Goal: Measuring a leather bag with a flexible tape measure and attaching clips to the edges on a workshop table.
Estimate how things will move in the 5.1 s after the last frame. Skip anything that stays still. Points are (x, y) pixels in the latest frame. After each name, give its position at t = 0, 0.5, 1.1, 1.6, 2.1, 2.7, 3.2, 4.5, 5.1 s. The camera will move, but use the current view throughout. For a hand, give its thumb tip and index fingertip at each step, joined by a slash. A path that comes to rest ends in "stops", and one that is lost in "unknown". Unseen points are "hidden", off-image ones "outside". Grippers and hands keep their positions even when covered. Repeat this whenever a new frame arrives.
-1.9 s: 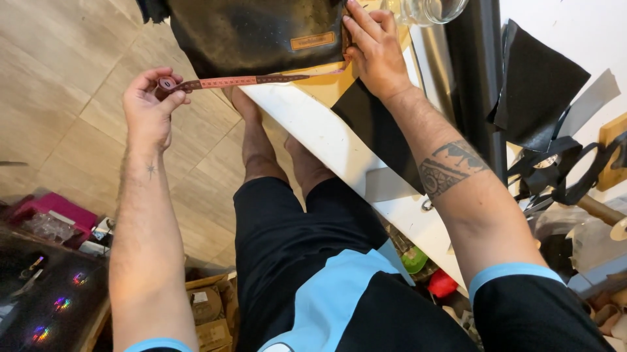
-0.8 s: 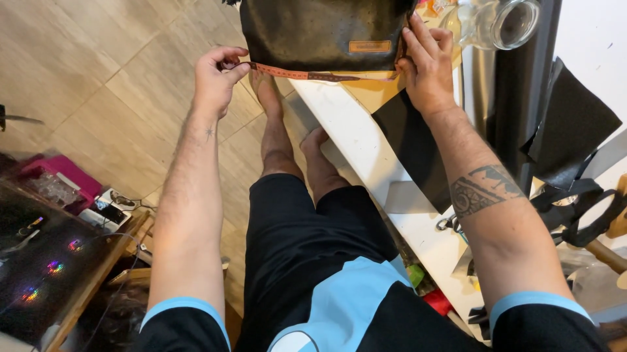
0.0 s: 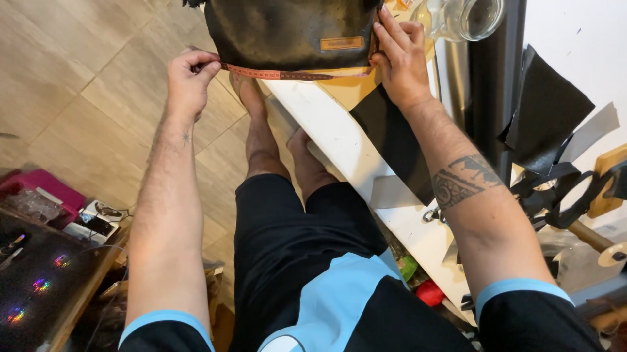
pink and brown tape measure: (274, 74) (272, 71) (269, 67) (272, 69) (274, 70) (277, 71) (271, 70) (196, 68) (199, 67)
left hand: (220, 64)/(221, 58) (214, 61)/(216, 60) (209, 59)/(210, 61) (215, 62)/(217, 61) (219, 61)/(218, 48) (221, 61)/(218, 44) (216, 56)/(209, 39) (214, 60)/(192, 36) (226, 73)/(196, 37)
right hand: (370, 48)/(377, 21) (373, 47)/(377, 21) (372, 45)/(376, 21) (373, 47)/(376, 21) (371, 48)/(377, 21) (375, 46)/(376, 21) (381, 44)/(377, 17) (217, 67)/(150, 16) (221, 70)/(159, 19)

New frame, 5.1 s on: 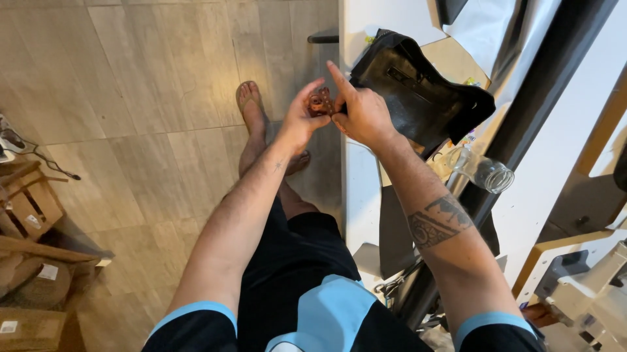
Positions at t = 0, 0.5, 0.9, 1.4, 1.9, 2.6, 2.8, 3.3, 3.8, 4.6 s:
pink and brown tape measure: (320, 103) (323, 107) (338, 126) (338, 124) (334, 109) (332, 108) (334, 109) (333, 110) (338, 112) (342, 106)
left hand: (333, 117)/(323, 79) (333, 117)/(312, 70) (337, 115)/(295, 67) (336, 116)/(291, 71) (334, 119)/(319, 86) (332, 116)/(326, 104) (333, 117)/(327, 106) (332, 114)/(329, 103) (332, 114)/(337, 101) (334, 113)/(344, 102)
right hand: (340, 117)/(330, 63) (337, 83)/(328, 73) (326, 99)/(326, 103) (308, 111)/(319, 101) (318, 78)/(321, 63) (338, 69)/(337, 57) (338, 58)/(339, 53) (347, 75)/(348, 84) (350, 66)/(350, 56) (363, 71)/(357, 65)

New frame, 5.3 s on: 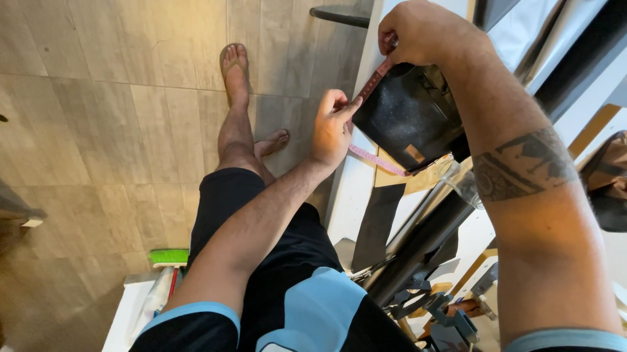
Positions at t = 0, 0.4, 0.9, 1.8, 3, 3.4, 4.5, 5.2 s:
pink and brown tape measure: (365, 94) (365, 94) (364, 94) (363, 92) (355, 106) (373, 204) (466, 351) outside
left hand: (352, 108)/(362, 95) (352, 107)/(362, 95) (351, 107)/(361, 95) (348, 107)/(360, 93) (335, 124)/(348, 89) (383, 206)/(384, 176) (409, 304)/(442, 298) (448, 345)/(448, 344)
right hand: (392, 64)/(389, 53) (393, 60)/(390, 54) (392, 59)/(390, 51) (389, 52)/(390, 37) (398, 49)/(389, 38) (361, 245)/(371, 236) outside outside

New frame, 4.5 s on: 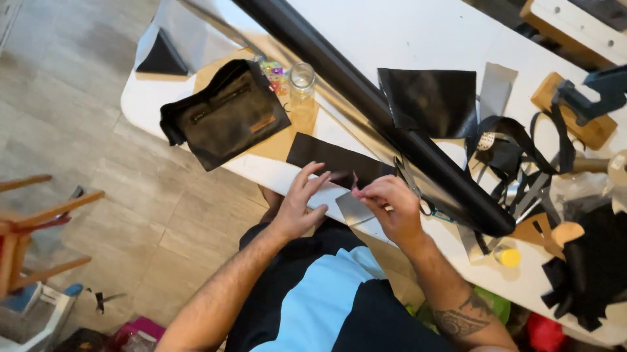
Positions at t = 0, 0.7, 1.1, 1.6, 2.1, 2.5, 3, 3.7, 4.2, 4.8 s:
pink and brown tape measure: (355, 184) (355, 189) (320, 192) (326, 208) (346, 204) (345, 197) (337, 205) (337, 203) (328, 202) (321, 212)
left hand: (324, 205)/(329, 172) (355, 194)/(362, 192) (322, 195)/(332, 186) (330, 210)/(346, 206) (341, 206)/(344, 204) (332, 200)/(330, 184) (337, 216)/(332, 213) (333, 211)/(344, 186) (329, 206)/(344, 178) (320, 218)/(330, 196)
right hand: (357, 196)/(360, 195) (343, 195)/(352, 164) (312, 191)/(320, 178) (313, 207)/(322, 196) (339, 204)/(345, 193) (346, 204)/(356, 193) (328, 208)/(339, 200) (331, 212)/(335, 194) (320, 210)/(323, 194) (307, 218)/(312, 203)

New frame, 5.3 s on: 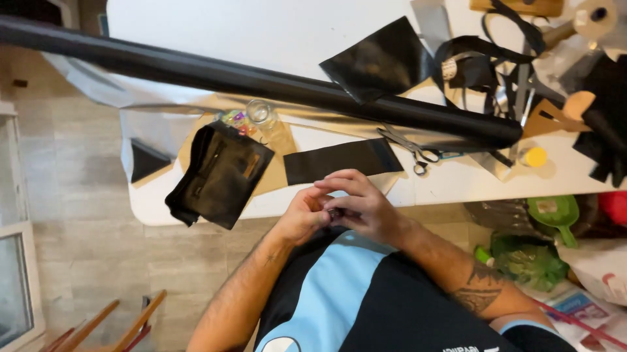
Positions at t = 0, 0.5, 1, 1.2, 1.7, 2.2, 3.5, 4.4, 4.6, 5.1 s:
pink and brown tape measure: (333, 212) (335, 208) (345, 204) (344, 207) (343, 209) (341, 212) (348, 209) (372, 201) (364, 183) (454, 113)
left hand: (337, 219)/(340, 197) (335, 211)/(339, 203) (345, 205)/(356, 180) (346, 208)/(357, 178) (343, 211)/(353, 189) (343, 218)/(355, 192) (351, 212)/(344, 194) (372, 205)/(369, 180) (377, 192)/(365, 174) (355, 200)/(343, 161)
right hand: (326, 222)/(325, 207) (343, 217)/(339, 198) (360, 207)/(358, 192) (356, 208)/(358, 195) (355, 214)/(356, 198) (352, 217)/(353, 202) (360, 216)/(357, 200) (370, 205)/(372, 187) (370, 197)/(376, 168) (445, 107)/(448, 102)

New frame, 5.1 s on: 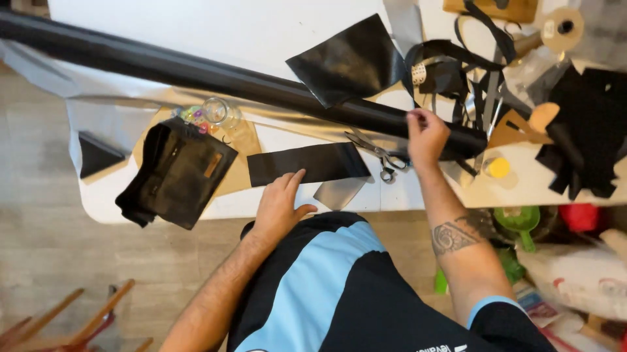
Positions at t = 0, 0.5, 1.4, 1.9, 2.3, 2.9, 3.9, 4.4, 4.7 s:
black leather bag: (178, 173) (151, 175) (152, 194) (147, 192) (164, 195) (159, 194) (173, 198) (173, 198) (166, 197)
pink and brown tape measure: (419, 119) (419, 101) stops
pink sewing clip: hidden hidden (179, 154) (226, 165) hidden hidden hidden hidden hidden
blue sewing clip: hidden hidden (161, 151) (188, 162) (225, 174) hidden hidden hidden hidden
pale green sewing clip: hidden hidden hidden (157, 172) (179, 176) (182, 180) (225, 173) hidden hidden
pale blue sewing clip: hidden hidden hidden (148, 173) (168, 177) (173, 178) (187, 180) (219, 172) hidden
pale blue sewing clip: hidden hidden hidden (137, 177) (157, 178) (162, 177) (175, 178) (177, 179) (194, 177)
left hand: (314, 210)/(302, 170) (182, 213)/(152, 199) (149, 170)/(156, 161) (173, 176)/(181, 169) (200, 186)/(206, 178) (210, 191)/(208, 192) (195, 199)/(197, 201) stops
right hand: (408, 115)/(410, 111) (275, 162)/(269, 153) (215, 149)/(214, 156) (223, 156)/(222, 155) (224, 170)/(230, 173) (219, 181)/(230, 187) (222, 166)/(220, 169) (210, 167)/(208, 170) (190, 173)/(194, 175)

